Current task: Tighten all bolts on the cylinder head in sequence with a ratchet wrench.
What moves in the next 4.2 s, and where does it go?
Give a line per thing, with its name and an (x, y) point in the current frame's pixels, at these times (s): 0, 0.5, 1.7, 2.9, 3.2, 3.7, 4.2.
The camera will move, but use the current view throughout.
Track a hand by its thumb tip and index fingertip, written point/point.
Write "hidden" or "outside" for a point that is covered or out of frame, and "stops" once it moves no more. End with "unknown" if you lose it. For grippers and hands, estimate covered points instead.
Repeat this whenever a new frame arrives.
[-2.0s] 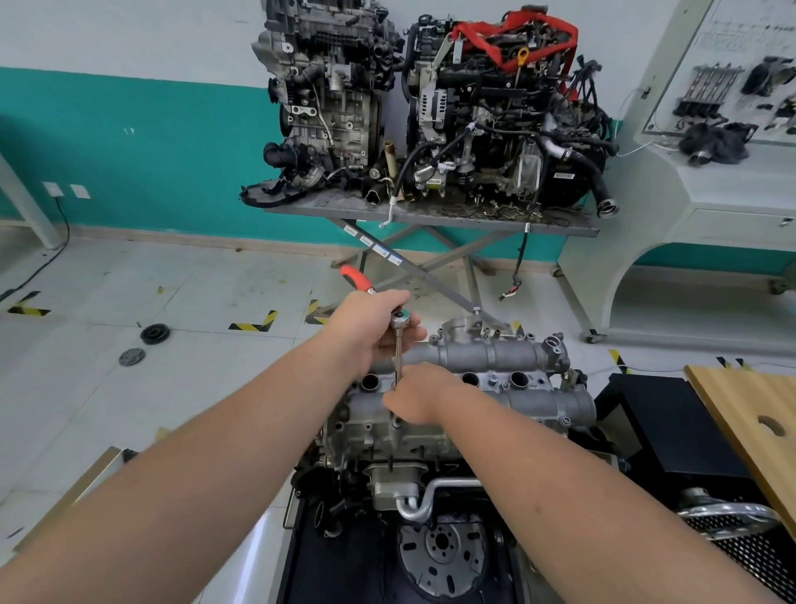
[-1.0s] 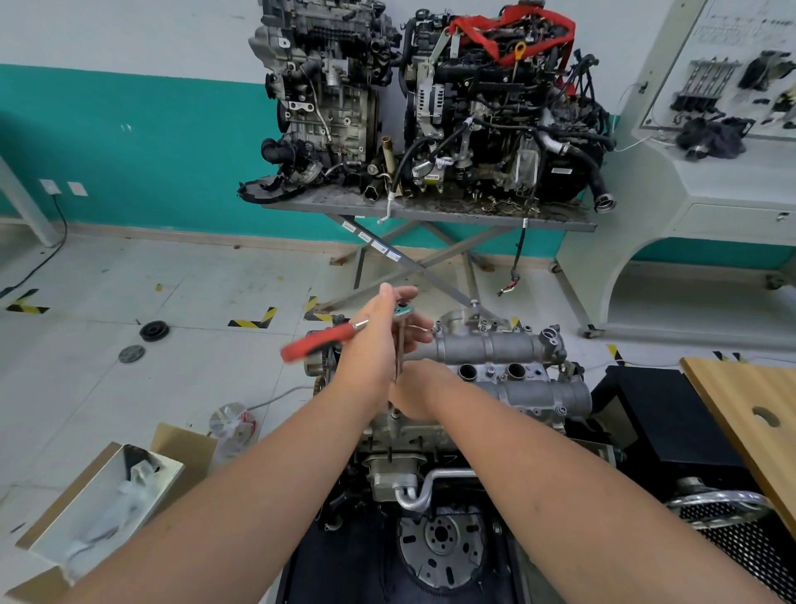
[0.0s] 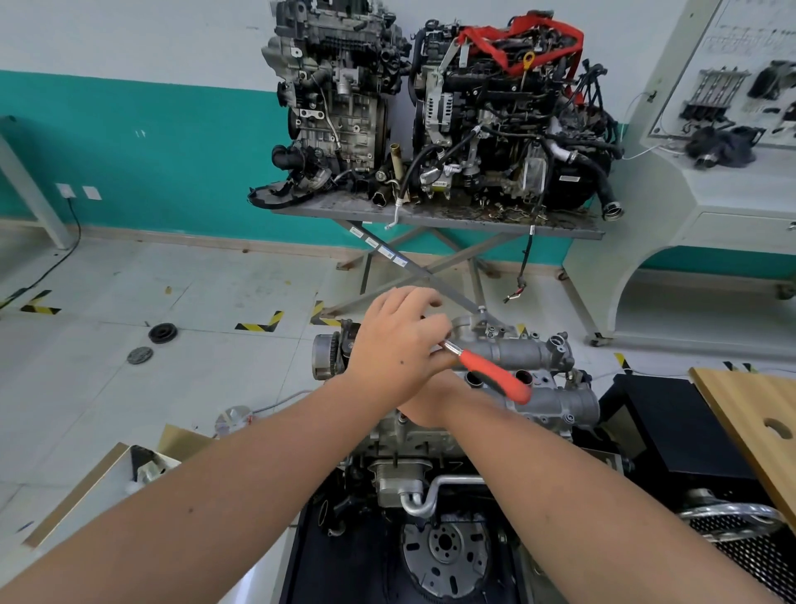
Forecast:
red-handled ratchet wrench with extension: (464, 356) (365, 300) (351, 314) (379, 354) (382, 293) (461, 344) (375, 352)
left hand: (464, 346)/(434, 338) (404, 293)/(418, 305) (397, 295)/(419, 309) (412, 303)/(442, 316) (412, 312)/(411, 320) (438, 332)/(424, 335) (403, 300)/(428, 312)
right hand: (406, 382)/(397, 378) (395, 389)/(405, 403) (397, 387)/(403, 399) (408, 391)/(401, 394) (397, 392)/(412, 405) (398, 388)/(401, 398) (404, 382)/(406, 388)

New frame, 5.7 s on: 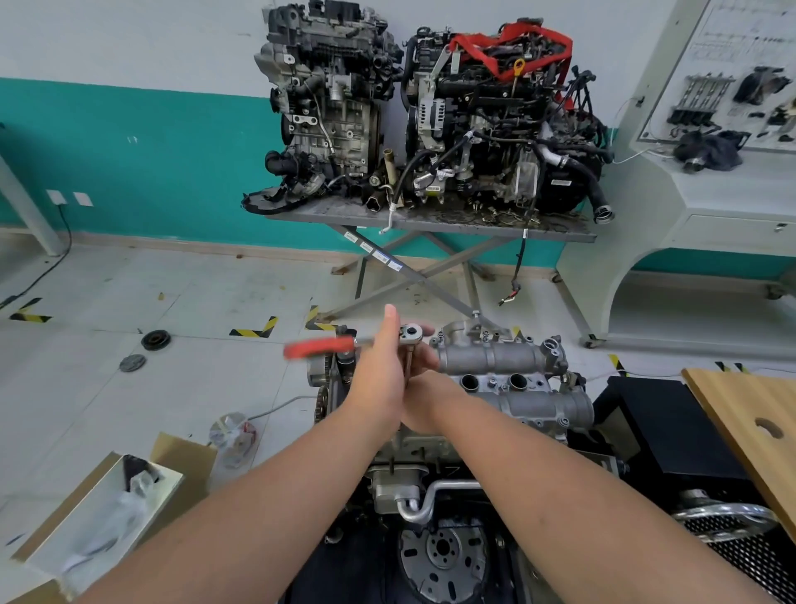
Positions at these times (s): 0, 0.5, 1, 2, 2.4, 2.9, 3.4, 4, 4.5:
red-handled ratchet wrench with extension: (352, 344) (433, 304) (442, 358) (371, 300) (381, 303) (394, 298) (389, 301) (387, 293) (370, 287)
left hand: (397, 307)/(433, 326) (420, 327)/(417, 340) (454, 342)/(414, 348) (407, 310)/(400, 323) (403, 297)/(410, 317) (429, 302)/(420, 318) (414, 324)/(415, 318) (401, 328)/(412, 330) (387, 330)/(404, 320)
right hand: (402, 396)/(406, 408) (394, 401)/(407, 412) (386, 388)/(390, 387) (393, 396)/(408, 410) stops

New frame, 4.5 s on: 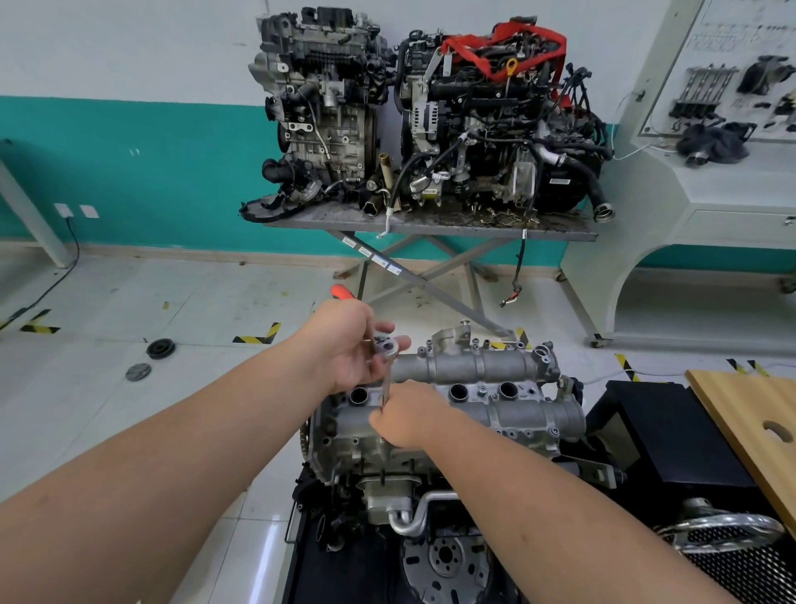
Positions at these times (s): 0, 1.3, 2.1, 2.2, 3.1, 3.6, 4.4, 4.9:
red-handled ratchet wrench with extension: (350, 300) (343, 372) (454, 400) (435, 379) (380, 315) (436, 328) (342, 390) (333, 322)
left hand: (364, 344)/(383, 333) (388, 329)/(414, 339) (435, 375)/(415, 373) (419, 363)/(395, 362) (377, 309)/(392, 373) (385, 422)/(385, 420) (380, 413)/(384, 398) (391, 425)/(397, 422)
right hand: (376, 409)/(393, 419) (385, 409)/(387, 420) (389, 394)/(387, 401) (381, 397)/(387, 406) (397, 347)/(387, 371) (392, 314)/(379, 329) (344, 371)/(327, 344) (348, 337)/(348, 356)

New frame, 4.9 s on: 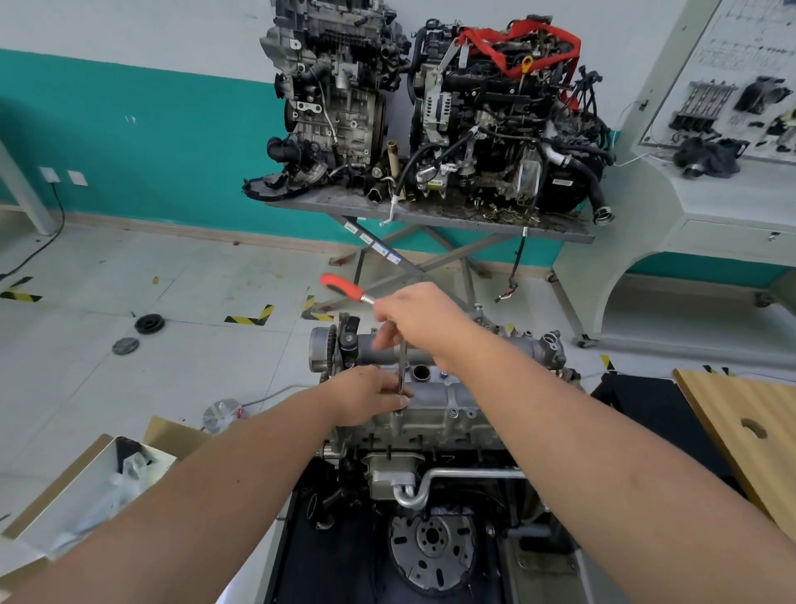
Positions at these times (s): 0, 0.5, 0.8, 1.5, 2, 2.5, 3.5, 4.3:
red-handled ratchet wrench with extension: (361, 295) (423, 367) (388, 363) (392, 282) (379, 359) (328, 332) (354, 355) (383, 368)
left hand: (408, 399)/(413, 397) (400, 398)/(395, 411) (387, 397)/(393, 398) (408, 399)/(412, 402) (392, 400)/(392, 389) (405, 398)/(411, 405) (399, 396)/(397, 396) (396, 411)/(390, 409)
right hand: (379, 309)/(379, 326) (392, 328)/(382, 298) (396, 339)/(361, 311) (371, 305)/(380, 305) (389, 330)/(358, 311) (357, 316)/(363, 322) (371, 328)/(347, 303) (383, 333)/(371, 309)

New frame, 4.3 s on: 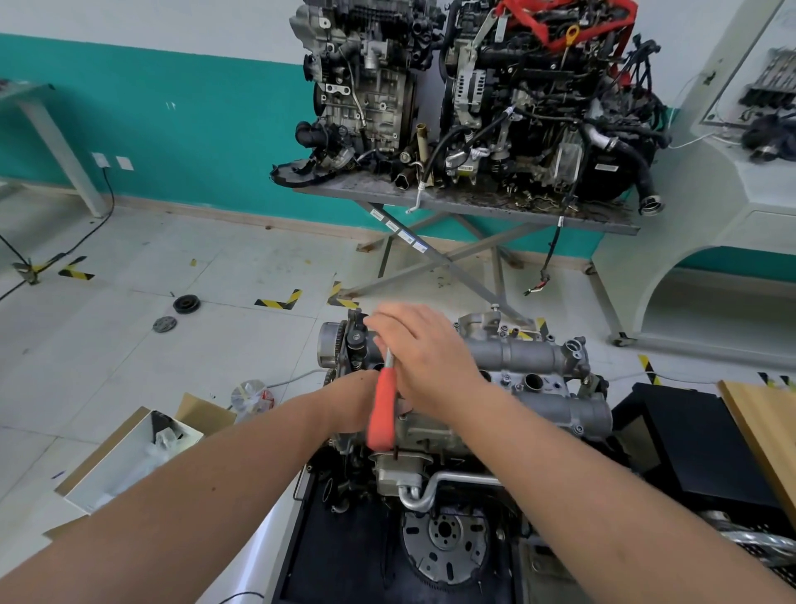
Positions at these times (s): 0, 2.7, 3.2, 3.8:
red-handled ratchet wrench with extension: (387, 371) (344, 360) (376, 291) (390, 371)
left hand: (401, 414)/(395, 411) (405, 400)/(400, 392) (412, 402)/(420, 403) (405, 409)/(402, 424)
right hand: (385, 337)/(372, 312) (365, 342)/(364, 312) (388, 312)/(384, 325) (388, 337)/(375, 320)

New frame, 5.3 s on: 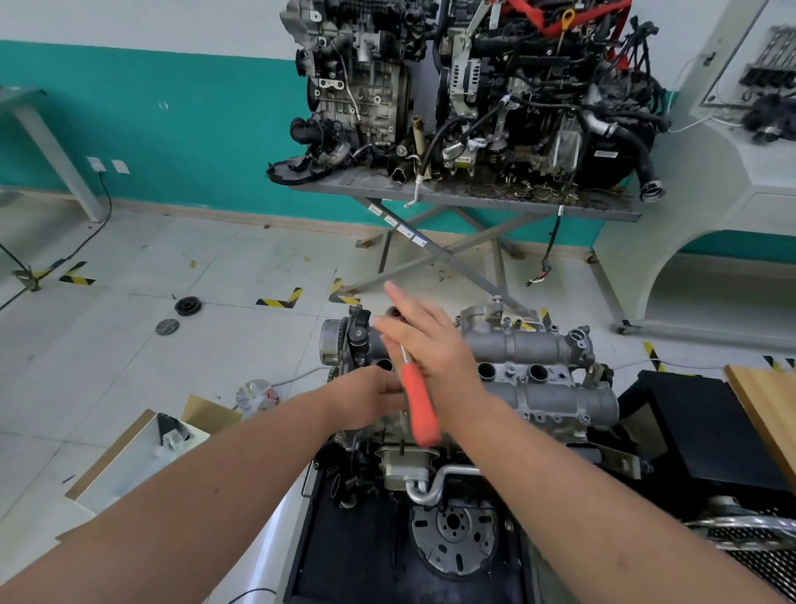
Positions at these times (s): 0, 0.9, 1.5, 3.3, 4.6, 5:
red-handled ratchet wrench with extension: (409, 367) (471, 324) (370, 353) (359, 350) (352, 349) (356, 289)
left hand: (401, 399)/(402, 409) (419, 385)/(386, 405) (420, 385)/(378, 398) (413, 388)/(399, 398) (396, 394)/(400, 379) (416, 393)/(417, 400)
right hand: (392, 329)/(380, 310) (418, 290)/(414, 271) (383, 327)/(370, 306) (367, 338)/(363, 304) (372, 333)/(362, 305) (375, 294)/(381, 314)

